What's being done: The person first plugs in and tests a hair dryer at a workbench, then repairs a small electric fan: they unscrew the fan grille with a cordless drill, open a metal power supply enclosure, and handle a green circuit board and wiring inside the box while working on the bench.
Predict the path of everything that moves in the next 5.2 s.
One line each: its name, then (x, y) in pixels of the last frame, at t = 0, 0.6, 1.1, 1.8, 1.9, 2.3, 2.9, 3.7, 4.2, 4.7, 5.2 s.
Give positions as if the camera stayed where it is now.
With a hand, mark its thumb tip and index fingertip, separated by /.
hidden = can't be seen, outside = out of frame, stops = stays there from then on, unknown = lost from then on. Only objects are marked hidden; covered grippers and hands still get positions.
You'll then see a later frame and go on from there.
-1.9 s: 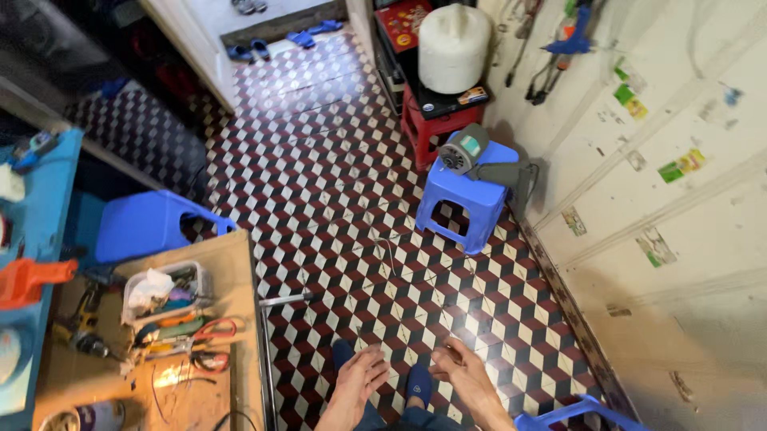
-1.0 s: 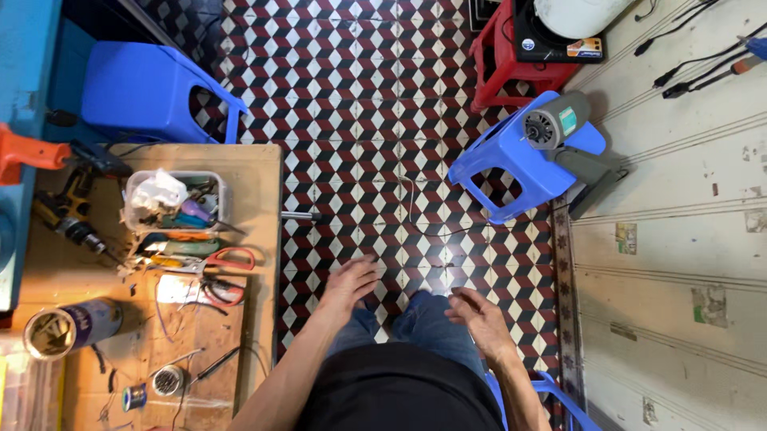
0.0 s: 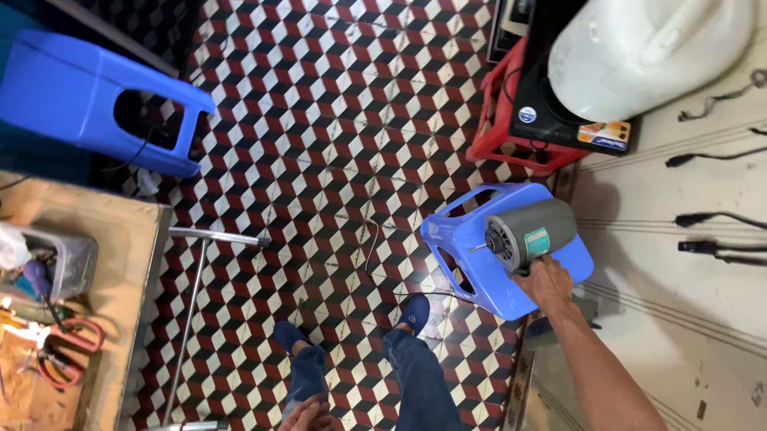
grey electric fan body with motor: (539, 245) (529, 245) (443, 264) outside outside outside outside (6, 325) outside outside outside
black plastic ring nut: (496, 242) (493, 240) (423, 262) outside outside outside outside outside outside outside outside
left hand: (319, 387)/(324, 381) (317, 392)/(321, 390) (311, 373)/(319, 363) outside outside outside outside outside outside outside outside
right hand: (506, 277)/(529, 258) (500, 282)/(518, 261) (418, 307)/(427, 271) outside outside outside outside (14, 355)/(21, 325) outside outside outside

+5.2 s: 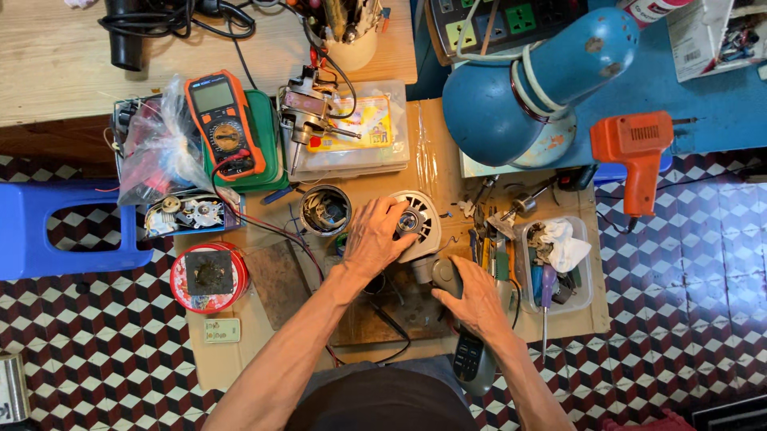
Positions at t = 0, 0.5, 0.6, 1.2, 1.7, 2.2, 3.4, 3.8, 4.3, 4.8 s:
grey electric fan body with motor: (422, 245) (419, 238) (412, 237) (405, 227) (407, 233) (404, 228) (415, 230) stops
black plastic ring nut: (407, 221) (407, 216) (406, 212) (389, 207) (400, 203) (394, 200) (200, 244) (188, 225) (173, 204) (182, 208)
left hand: (413, 239)/(405, 203) (415, 234)/(387, 198) (405, 235)/(370, 197) (406, 235)/(369, 193) (407, 239)/(368, 196) (411, 233)/(371, 196) (207, 244)/(199, 234) (170, 209)/(168, 196) (175, 213)/(173, 200) (182, 213)/(179, 199)
right hand: (436, 292)/(455, 254) (430, 257)/(447, 224) (416, 229)/(443, 209) (393, 244)/(383, 235) (390, 166)/(404, 176) (383, 180)/(394, 171) (296, 286)/(277, 228) (397, 301)/(398, 250) (388, 300)/(400, 250) (394, 302)/(405, 254)

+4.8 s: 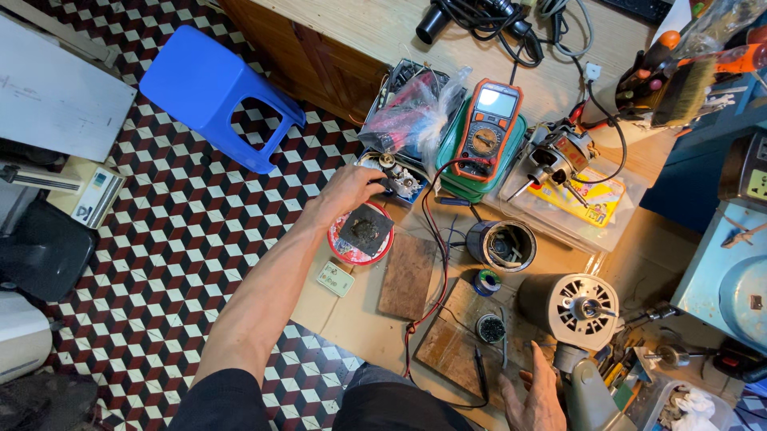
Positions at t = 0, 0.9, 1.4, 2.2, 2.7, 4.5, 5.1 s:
grey electric fan body with motor: (575, 326) (575, 326) (575, 326) (551, 357) (519, 331) hidden (487, 310)
black plastic ring nut: (383, 184) (417, 239) stops
left hand: (382, 188)/(385, 176) (420, 236)/(414, 221) (475, 324)/(476, 311) (542, 363)/(548, 331) (523, 349)/(541, 308) unknown
right hand: (500, 378)/(538, 343) outside/(571, 411) outside outside outside outside (704, 366)/(739, 367)

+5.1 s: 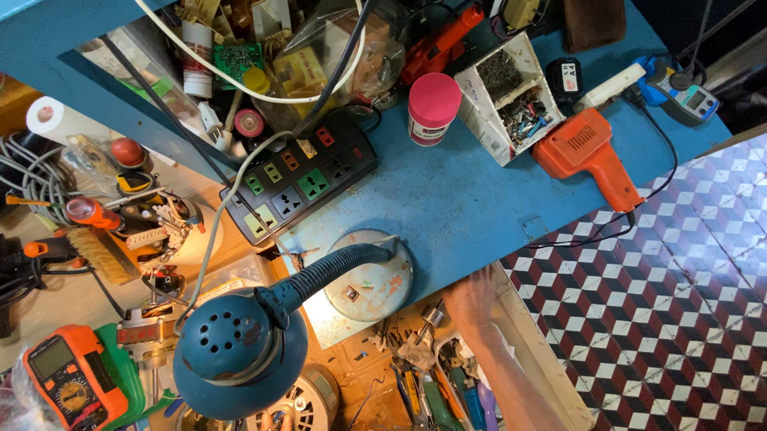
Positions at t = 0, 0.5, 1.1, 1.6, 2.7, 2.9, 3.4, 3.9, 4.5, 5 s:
grey electric fan body with motor: (300, 407) (301, 411) (316, 421) (323, 405) (339, 382) (339, 384) (332, 395) (332, 390) (301, 402) (281, 399)
yellow and black cordless drill: hidden hidden (524, 263) (645, 423) outside outside outside outside (471, 350) (464, 347)
left hand: outside/(301, 401) outside/(295, 395) outside/(292, 402) outside/(290, 396) (326, 401)/(271, 347) (325, 402)/(272, 348) (298, 414)/(274, 388) (365, 399)/(341, 396) (320, 376)/(274, 394) (304, 387)/(272, 392)
right hand: (437, 278)/(453, 253) (434, 257)/(439, 241) (524, 287)/(542, 267) outside/(625, 429) outside/(341, 417) outside/(349, 413) outside outside (457, 345)/(454, 338) (473, 390)/(483, 364)

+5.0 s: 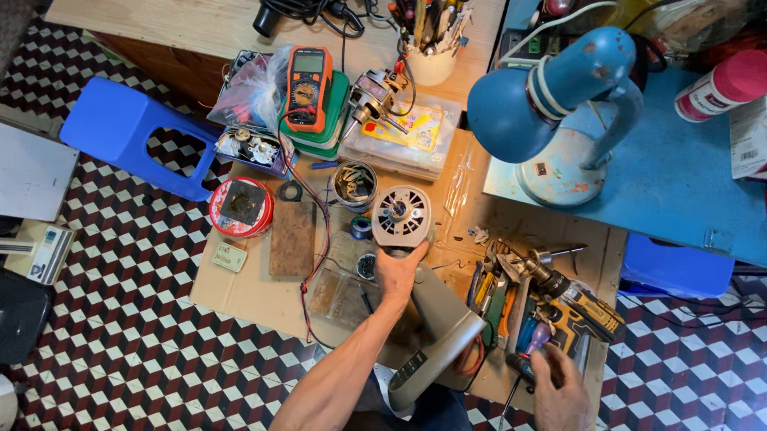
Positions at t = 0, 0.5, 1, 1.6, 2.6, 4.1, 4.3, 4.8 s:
grey electric fan body with motor: (405, 237) (421, 220) (376, 197) (351, 191) (357, 201) (350, 190) stops
yellow and black cordless drill: (575, 314) (575, 314) (575, 314) (575, 314) (585, 320) (420, 192) (404, 167) (370, 153)
left hand: (427, 243)/(394, 230) (388, 231)/(406, 251) (363, 221)/(394, 238) (342, 215)/(353, 212) (367, 202)/(344, 141) (381, 219)/(350, 150) stops
right hand: (537, 352)/(553, 346) (499, 276)/(502, 267) (375, 196)/(440, 150) (338, 200)/(390, 142) (550, 318)/(554, 316) (418, 240)/(446, 206) (406, 221)/(428, 190) (381, 203)/(403, 170)

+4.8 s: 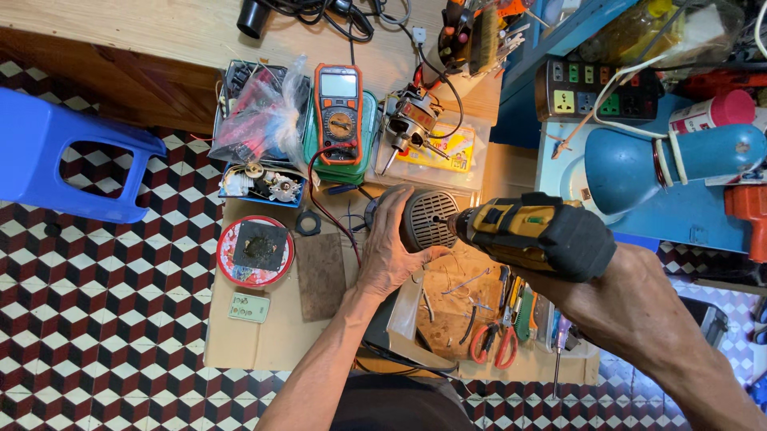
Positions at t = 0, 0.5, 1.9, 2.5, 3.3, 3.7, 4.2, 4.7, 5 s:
yellow and black cordless drill: (533, 237) (519, 262) (534, 244) (530, 251) (524, 249) (517, 240) (518, 227) (518, 229) (523, 234)
right hand: (516, 270)/(520, 230) (522, 289)/(515, 224) (508, 282)/(501, 248) (510, 290)/(517, 272) (510, 279)/(522, 263) (500, 273)/(505, 248) (498, 267)/(482, 222) (491, 264)/(479, 225) (493, 270)/(485, 225)

